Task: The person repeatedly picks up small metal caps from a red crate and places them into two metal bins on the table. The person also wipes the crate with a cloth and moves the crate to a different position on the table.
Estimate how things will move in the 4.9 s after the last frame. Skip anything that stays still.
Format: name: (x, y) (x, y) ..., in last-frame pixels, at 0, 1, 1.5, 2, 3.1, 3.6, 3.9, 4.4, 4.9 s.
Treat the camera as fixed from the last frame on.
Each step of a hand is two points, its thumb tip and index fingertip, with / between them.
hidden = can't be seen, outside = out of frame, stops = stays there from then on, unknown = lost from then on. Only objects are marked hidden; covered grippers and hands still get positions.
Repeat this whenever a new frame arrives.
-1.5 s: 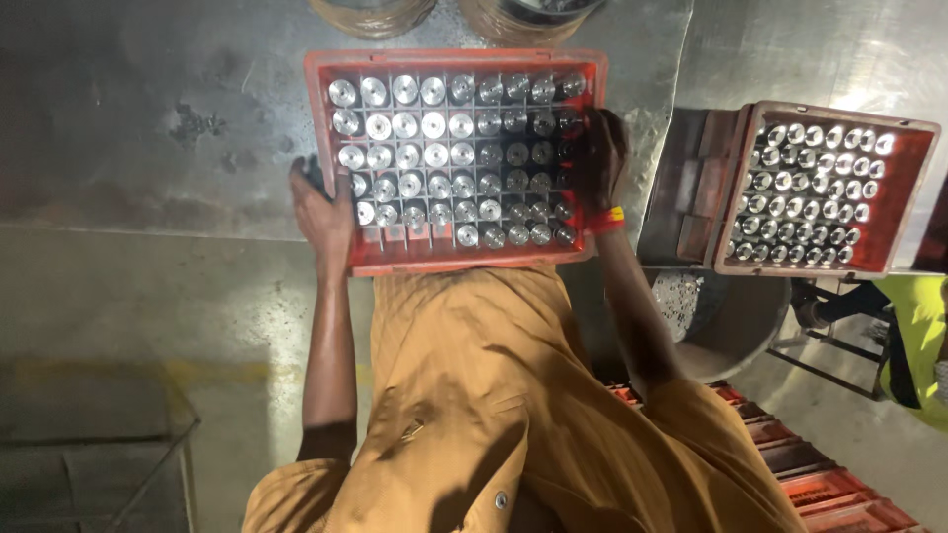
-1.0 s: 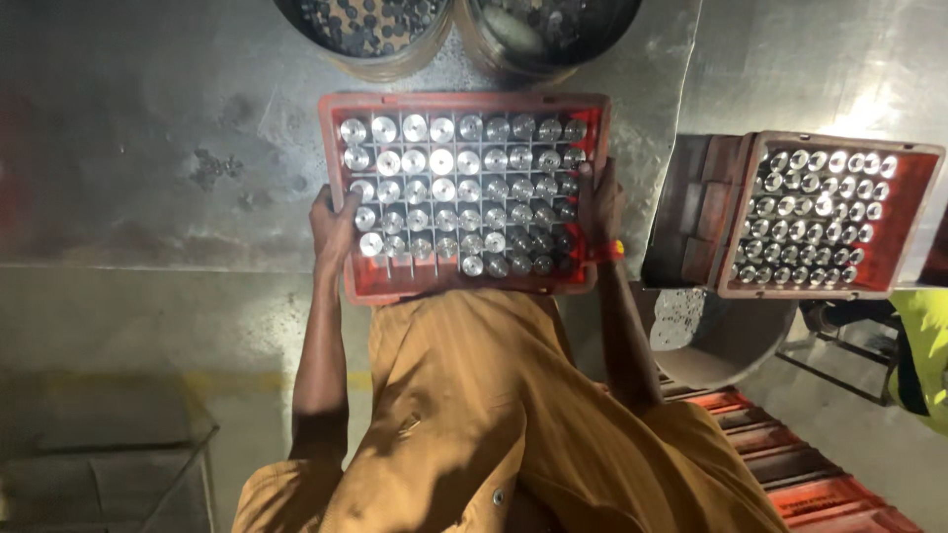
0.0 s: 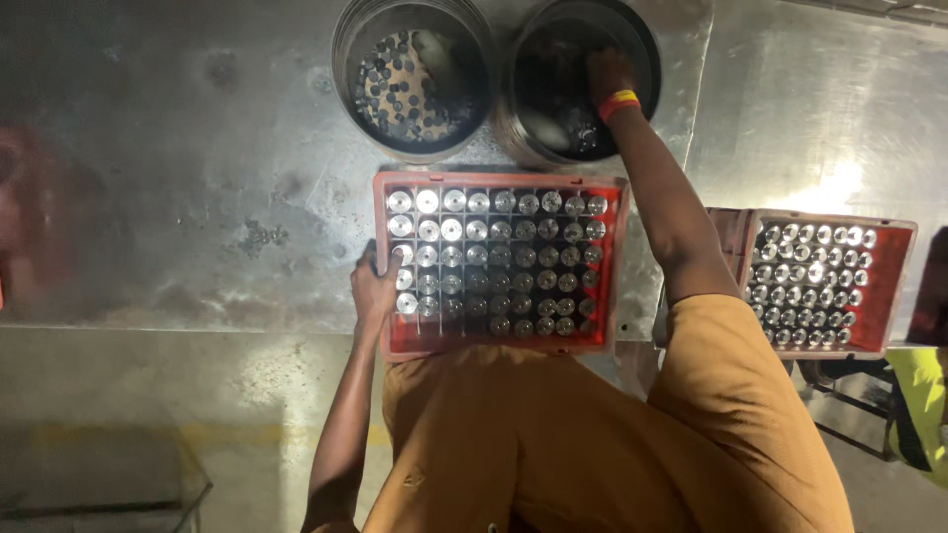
pale rolled pad: (542, 129) (542, 129) (542, 129) (542, 129) (542, 129) (542, 129) (542, 129) (542, 129) (550, 86)
left hand: (399, 253)/(378, 247) (408, 250)/(390, 243) (412, 249)/(400, 254) (407, 251)/(392, 243) stops
right hand: (585, 61)/(584, 55) (602, 75)/(597, 58) (585, 75)/(591, 67) (604, 7)/(600, 0) (634, 26)/(623, 22) outside (585, 88)/(608, 72) (548, 116)/(560, 70) (545, 115)/(564, 89)

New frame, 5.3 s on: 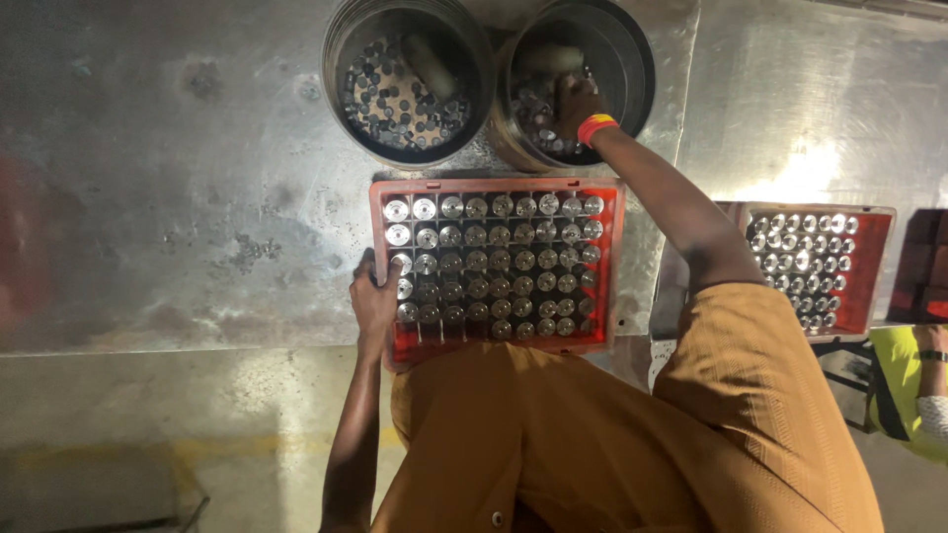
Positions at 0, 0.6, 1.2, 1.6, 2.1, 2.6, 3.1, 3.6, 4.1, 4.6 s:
red crate of metal cylinders: (495, 266) (496, 264) (495, 262) (493, 256) (503, 246) stops
handful of small dark metal caps: hidden (532, 123) (561, 91) (578, 120) (456, 269) (429, 290) (382, 311) (390, 315) (395, 306) (387, 290)
left hand: (398, 261)/(379, 254) (398, 259)/(380, 254) (397, 254)/(376, 248) (392, 246)/(378, 248) (400, 270)/(396, 259) (421, 274)/(445, 261) (363, 287)/(373, 297) (369, 292)/(380, 287) (378, 281)/(385, 274) (386, 266)/(396, 279)
right hand: (525, 104)/(552, 59) (505, 130)/(493, 102) (551, 41)/(537, 62) (599, 69)/(583, 82) (462, 248)/(452, 249) (432, 292)/(430, 289) (442, 292)/(430, 282) (437, 264)/(433, 246) (417, 261)/(414, 251) (430, 240)/(426, 235)

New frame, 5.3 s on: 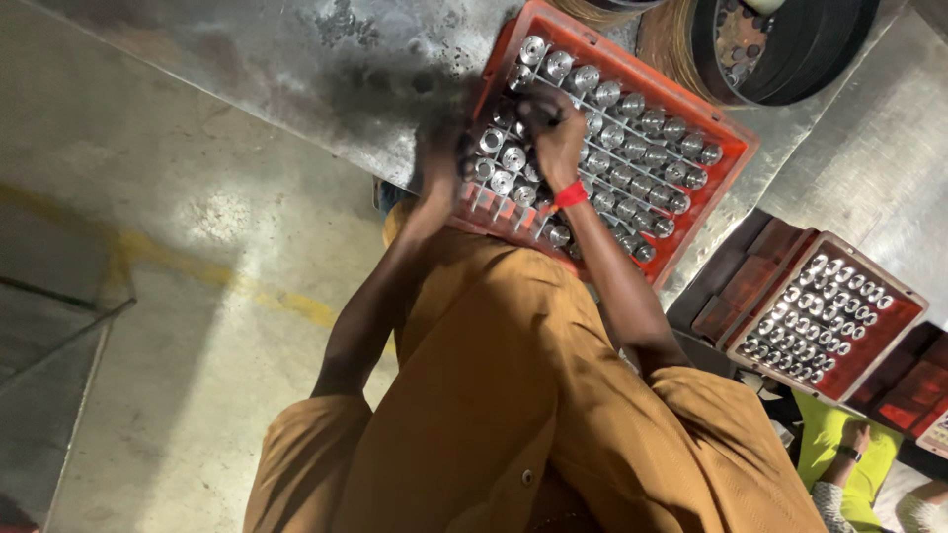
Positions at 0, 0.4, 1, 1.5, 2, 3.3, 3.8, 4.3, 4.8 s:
handful of small dark metal caps: (459, 148) (452, 148) (456, 142) (479, 164) (454, 177) (479, 167) (460, 183) (484, 176) (470, 180)
left hand: (460, 118)/(472, 130) (450, 115)/(458, 119) (440, 106)/(451, 121) (463, 125)/(483, 156) (450, 143)/(455, 154) (491, 155)/(494, 149) (455, 149)/(462, 162) (487, 142)/(494, 163) (468, 137)/(477, 145)
right hand: (524, 110)/(527, 96) (523, 70)/(528, 63) (536, 59)/(539, 47) (505, 160)/(509, 158) (508, 195)/(512, 188) (517, 161)/(521, 150) (525, 127)/(532, 115) (496, 173)/(502, 149) (546, 97)/(539, 85)

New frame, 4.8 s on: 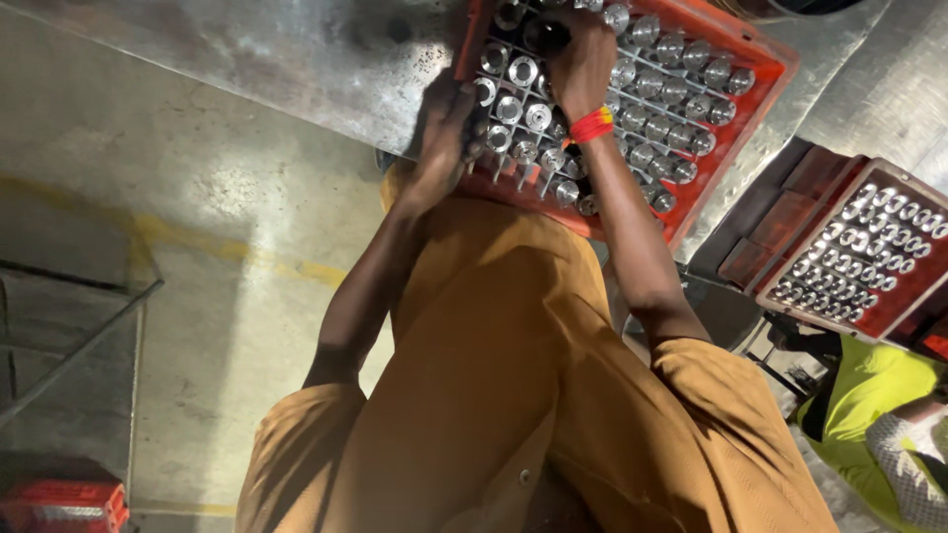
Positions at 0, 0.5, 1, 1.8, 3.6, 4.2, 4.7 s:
left hand: (468, 89)/(479, 97) (492, 88)/(507, 77) (481, 89)/(496, 96) (444, 96)/(502, 81) (478, 42)/(455, 44) (475, 33)/(449, 32) (474, 38)/(451, 19)
right hand: (551, 33)/(542, 20) (523, 82)/(528, 78) outside (534, 146)/(538, 141) outside outside outside

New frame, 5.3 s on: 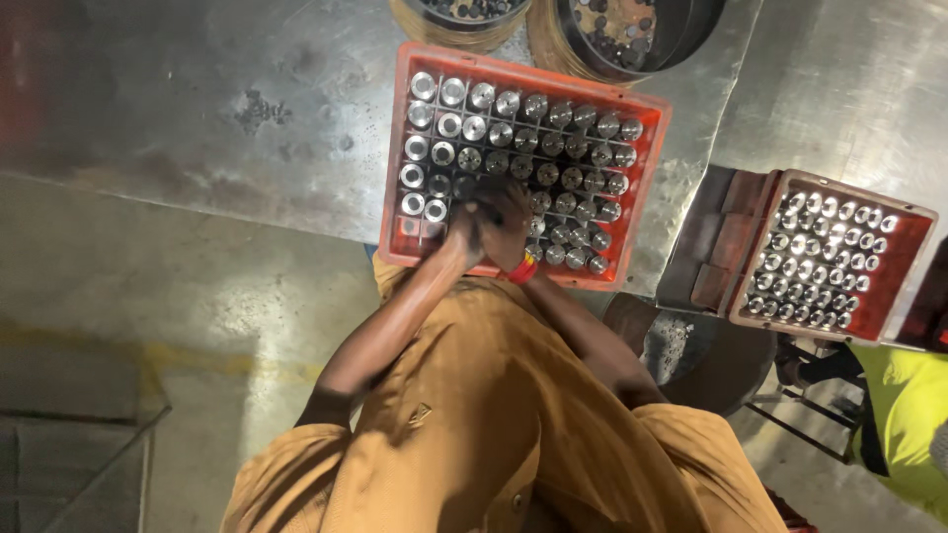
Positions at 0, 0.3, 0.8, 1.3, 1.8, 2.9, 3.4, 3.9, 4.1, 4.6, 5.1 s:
handful of small dark metal caps: (477, 195) (450, 203) (453, 192) (435, 192) (450, 198) (460, 213) (446, 213) (456, 221) (446, 218) (442, 220) (447, 212)
left hand: (477, 174)/(492, 174) (440, 180)/(450, 179) (454, 178)/(464, 173) (415, 167)/(432, 178) (449, 170)/(465, 171) (461, 193)/(465, 189) (442, 192)/(455, 189) (452, 199)/(465, 207) (435, 196)/(450, 200) (440, 191)/(449, 195) (435, 180)/(452, 194)
right hand: (478, 203)/(481, 194) (493, 166)/(490, 154) (471, 188)/(467, 166) (470, 118)/(478, 115) (458, 188)/(461, 175) (488, 209)/(494, 200) (488, 211)/(494, 203) (507, 208)/(518, 191) (506, 202)/(515, 189) (493, 182)/(497, 173) (503, 170)/(508, 165)

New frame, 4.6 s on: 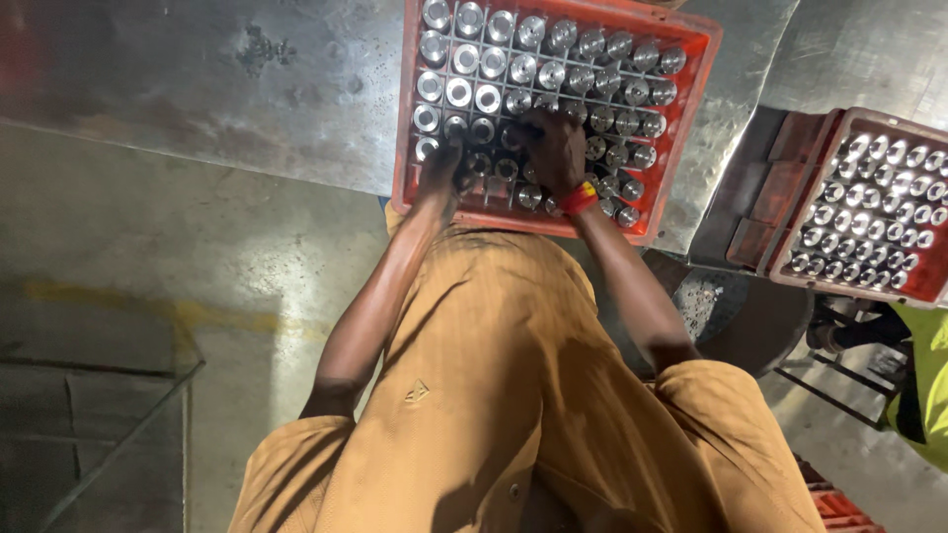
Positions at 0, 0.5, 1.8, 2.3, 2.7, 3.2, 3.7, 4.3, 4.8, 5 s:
handful of small dark metal caps: (461, 170) (465, 162) (478, 149) (461, 152) (499, 160) (483, 169) (501, 171) (470, 167) hidden hidden
left hand: (458, 138)/(467, 143) (452, 126)/(470, 142) (481, 118)/(494, 133) (460, 126)/(469, 133) (508, 153)/(512, 151) (492, 150)/(501, 153) (514, 166)/(518, 165) (449, 124)/(497, 118) (477, 125)/(510, 113) (448, 121)/(475, 104)
right hand: (516, 127)/(520, 116) (526, 113)/(532, 107) (500, 132)/(497, 108) (527, 9)/(534, 10) (519, 168)/(519, 154) (535, 198)/(534, 189) (536, 196)/(539, 177) (535, 170)/(536, 165) (538, 168)/(540, 151) (551, 150)/(554, 139)

